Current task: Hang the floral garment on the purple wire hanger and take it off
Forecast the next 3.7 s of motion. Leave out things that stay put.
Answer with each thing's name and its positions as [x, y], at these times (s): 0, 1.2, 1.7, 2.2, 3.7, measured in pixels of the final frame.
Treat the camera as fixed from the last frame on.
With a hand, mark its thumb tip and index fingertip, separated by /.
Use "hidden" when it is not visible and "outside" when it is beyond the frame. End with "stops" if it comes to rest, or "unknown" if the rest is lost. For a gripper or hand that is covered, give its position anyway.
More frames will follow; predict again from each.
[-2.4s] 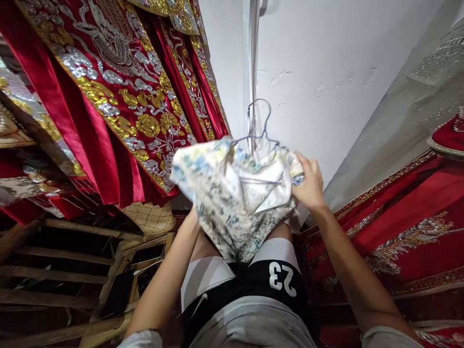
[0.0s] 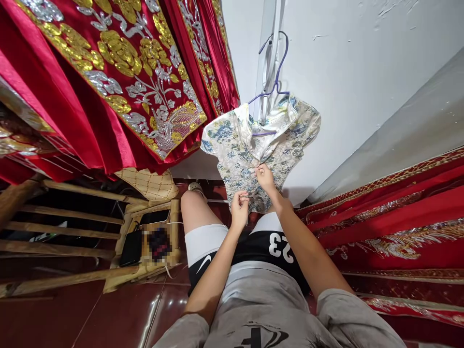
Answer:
white floral garment: [255, 157] [262, 167] [257, 164] [261, 162] [250, 179]
left hand: [246, 199]/[246, 194] [260, 143]/[260, 130] [260, 117]/[256, 121] unknown
right hand: [253, 169]/[258, 171] [270, 119]/[271, 129] [259, 139]/[262, 146] [261, 183]/[266, 191] [291, 152]/[284, 150]

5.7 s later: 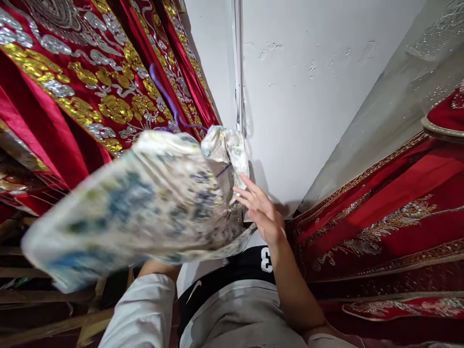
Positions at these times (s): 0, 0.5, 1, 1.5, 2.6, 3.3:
white floral garment: hidden [219, 186] [227, 182] [237, 176] [235, 181] [246, 206]
right hand: [246, 213]/[240, 179] [246, 203]/[244, 209] [238, 207]/[239, 216] [241, 209]/[239, 215] [238, 198]/[239, 204] [248, 180]/[235, 198]

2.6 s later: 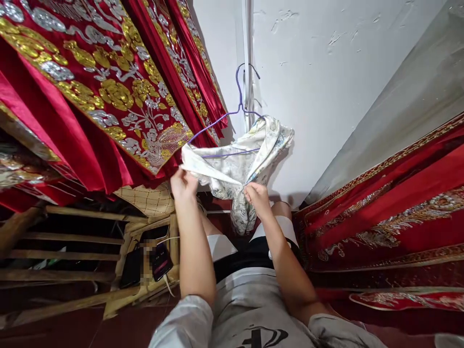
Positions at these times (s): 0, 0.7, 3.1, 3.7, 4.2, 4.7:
white floral garment: [243, 172] [254, 197] [243, 176] [199, 224] [196, 209] [235, 158]
purple wire hanger: [239, 122] [239, 122] [243, 118] [187, 157] [219, 154] [249, 102]
right hand: [246, 188]/[247, 195] [256, 171]/[243, 189] [319, 128]/[301, 132] [247, 180]/[242, 140] [252, 186]/[252, 157] [273, 138]/[276, 121]

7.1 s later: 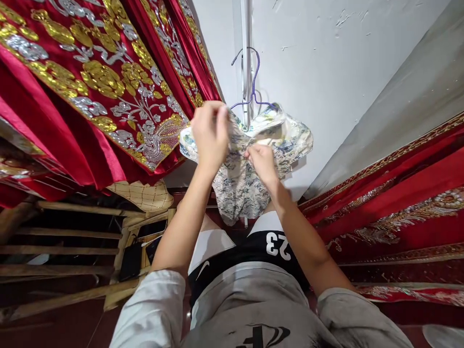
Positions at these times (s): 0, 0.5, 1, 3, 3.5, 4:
white floral garment: [245, 164] [256, 169] [253, 209] [231, 184] [245, 184] [245, 190]
purple wire hanger: [252, 109] [252, 109] [252, 109] hidden [258, 116] [266, 119]
left hand: [221, 108]/[222, 115] [211, 175]/[211, 177] [258, 188]/[262, 178] unknown
right hand: [247, 148]/[248, 158] [255, 192]/[255, 201] [252, 171]/[241, 186] [267, 153]/[283, 164] [272, 153]/[284, 163] [282, 163]/[279, 147]

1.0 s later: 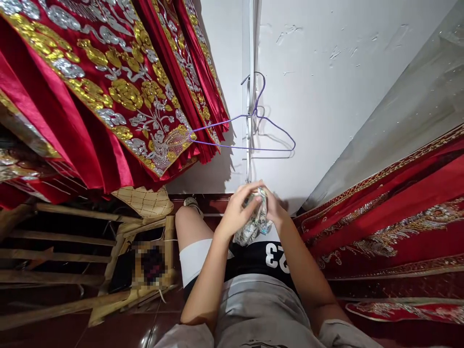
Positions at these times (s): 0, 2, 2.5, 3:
white floral garment: [255, 217] [234, 192] [247, 192] [247, 198]
purple wire hanger: [251, 130] hidden [261, 129] [269, 132]
right hand: [255, 179]/[243, 194] [269, 163]/[284, 173] [274, 163]/[285, 172] [283, 173]/[281, 158]

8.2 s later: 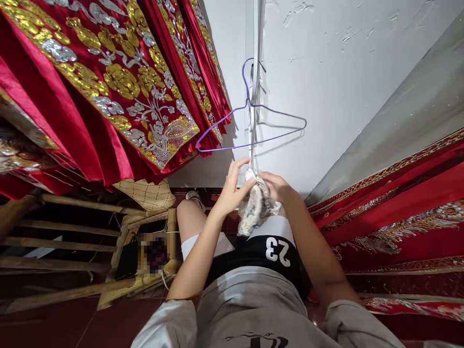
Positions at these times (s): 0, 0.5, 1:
white floral garment: [256, 204] [250, 184] [250, 188]
left hand: [255, 180]/[256, 166] [230, 181]/[231, 180] [225, 184]/[214, 190]
right hand: [253, 173]/[248, 184] [252, 146]/[252, 143] [272, 148]/[271, 152]

